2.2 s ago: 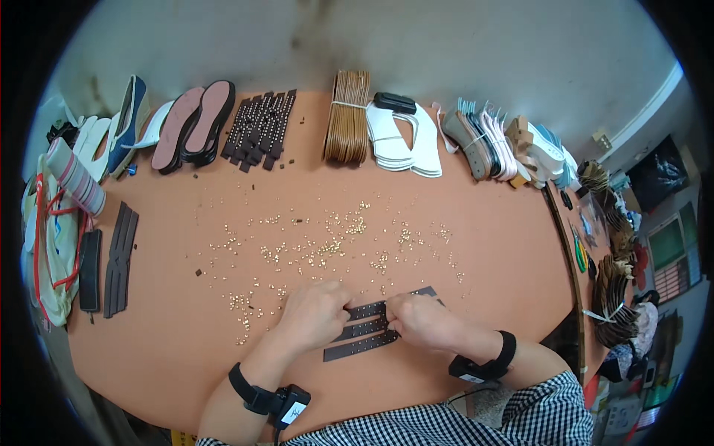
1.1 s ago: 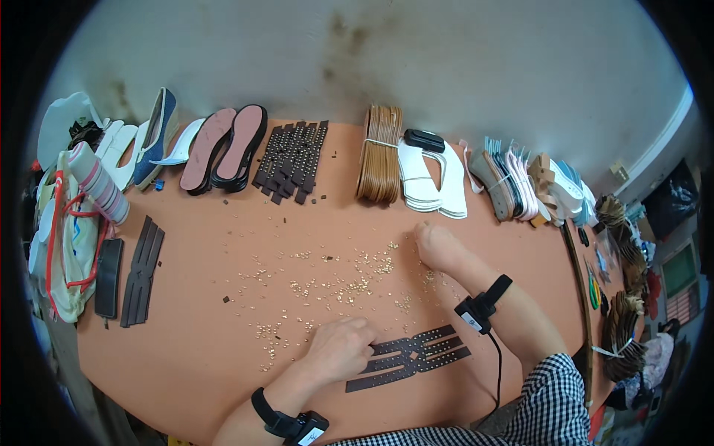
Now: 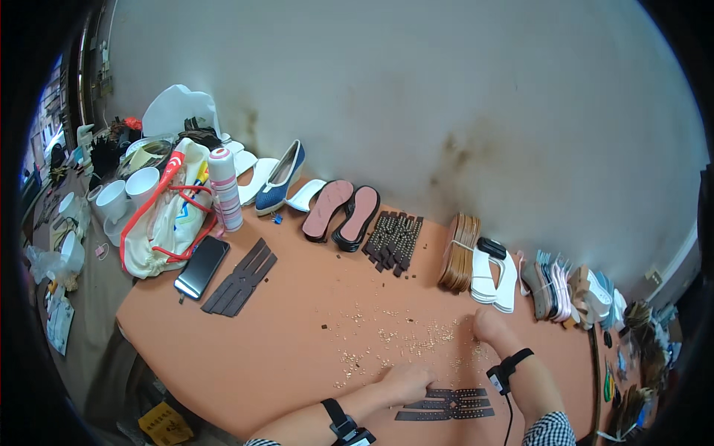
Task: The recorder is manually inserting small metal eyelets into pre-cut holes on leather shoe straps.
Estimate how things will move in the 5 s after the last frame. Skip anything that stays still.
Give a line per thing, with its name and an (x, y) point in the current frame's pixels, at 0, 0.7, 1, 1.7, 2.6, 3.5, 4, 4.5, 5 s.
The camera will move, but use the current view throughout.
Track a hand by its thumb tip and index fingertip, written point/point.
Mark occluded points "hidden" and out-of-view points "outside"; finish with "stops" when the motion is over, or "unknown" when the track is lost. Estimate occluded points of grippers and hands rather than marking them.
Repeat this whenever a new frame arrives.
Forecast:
right hand: (476, 326)/(478, 324) (471, 327)/(476, 323) (475, 322)/(479, 324) (473, 347)/(474, 348) (457, 404)/(461, 400) (449, 405)/(448, 392) (478, 359)/(477, 358) (487, 328)/(487, 329) (484, 331)/(485, 331)

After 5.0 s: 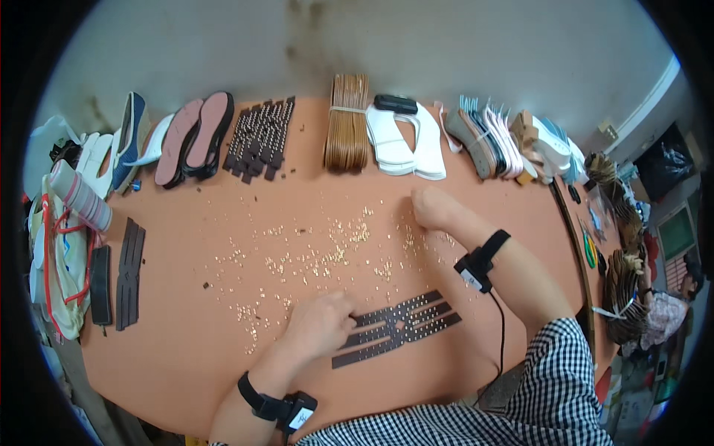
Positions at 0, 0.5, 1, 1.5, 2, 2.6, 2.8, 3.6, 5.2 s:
right hand: (418, 209)/(420, 208) (417, 283)/(419, 283) (402, 322)/(407, 314) (402, 319)/(403, 311) (399, 318)/(403, 310) (397, 312)/(398, 306) (389, 311)/(392, 303) (429, 243)/(430, 242) (422, 223)/(418, 219)

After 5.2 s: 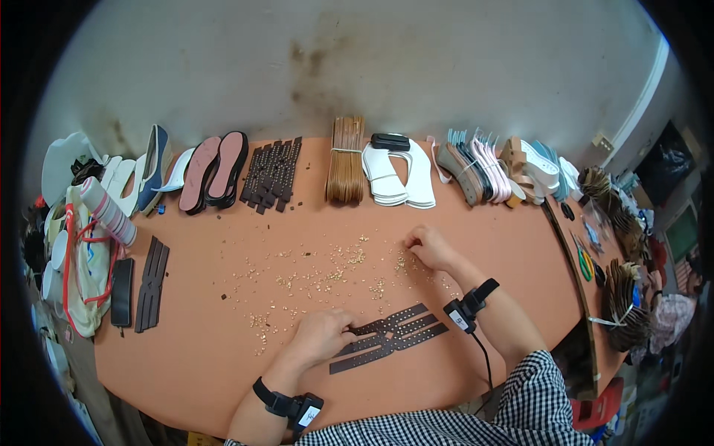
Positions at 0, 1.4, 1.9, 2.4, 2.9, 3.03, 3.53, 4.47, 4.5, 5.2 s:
right hand: (413, 250)/(409, 246) (404, 247)/(407, 249) (407, 244)/(407, 246) (411, 249)/(410, 247) (414, 248)/(414, 243) (413, 249)/(414, 242) (412, 243)/(415, 242) (402, 252)/(404, 252) (403, 252)/(405, 252) (411, 331)/(412, 330)

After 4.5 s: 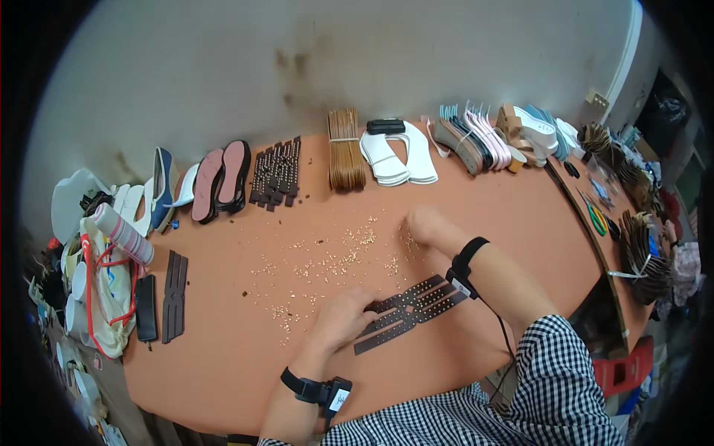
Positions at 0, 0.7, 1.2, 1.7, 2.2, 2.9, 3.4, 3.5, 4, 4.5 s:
right hand: (413, 230)/(415, 230) (431, 305)/(431, 304) (438, 303)/(440, 303) (431, 315)/(434, 312) (421, 320)/(422, 315) (423, 318)/(420, 311) (423, 319)/(419, 309) (424, 320)/(418, 309) (422, 324)/(417, 313) (418, 319)/(420, 314)

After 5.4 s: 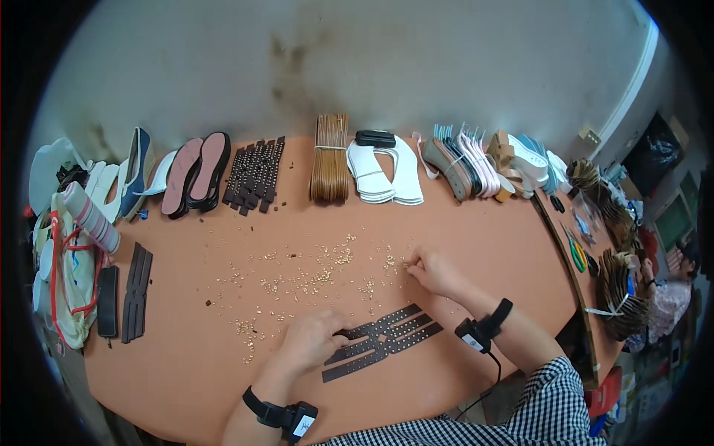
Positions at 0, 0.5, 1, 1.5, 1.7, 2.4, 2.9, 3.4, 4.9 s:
right hand: (408, 271)/(410, 268) (406, 256)/(401, 254) (405, 258)/(400, 257) (400, 259)/(396, 258) (400, 261)/(397, 259) (402, 256)/(403, 252) (397, 342)/(398, 335) (386, 348)/(388, 342) (384, 345)/(382, 340)

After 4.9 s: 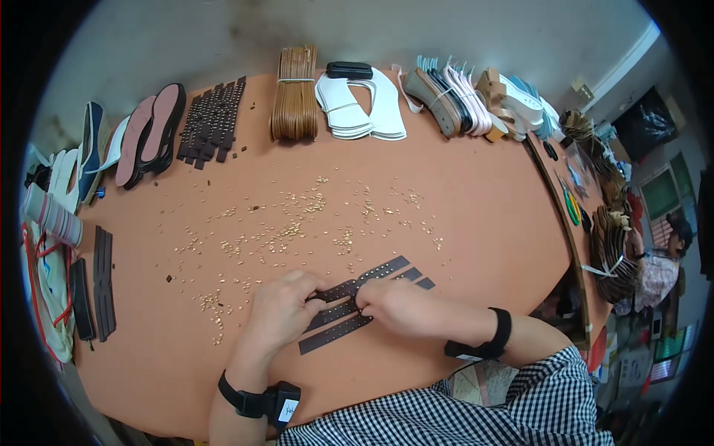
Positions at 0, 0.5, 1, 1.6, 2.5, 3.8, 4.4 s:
right hand: (369, 305)/(367, 299) (400, 228)/(400, 225) (396, 227)/(395, 222) (396, 224)/(400, 217) (380, 318)/(379, 308) (380, 320)/(375, 310) (372, 320)/(375, 312)

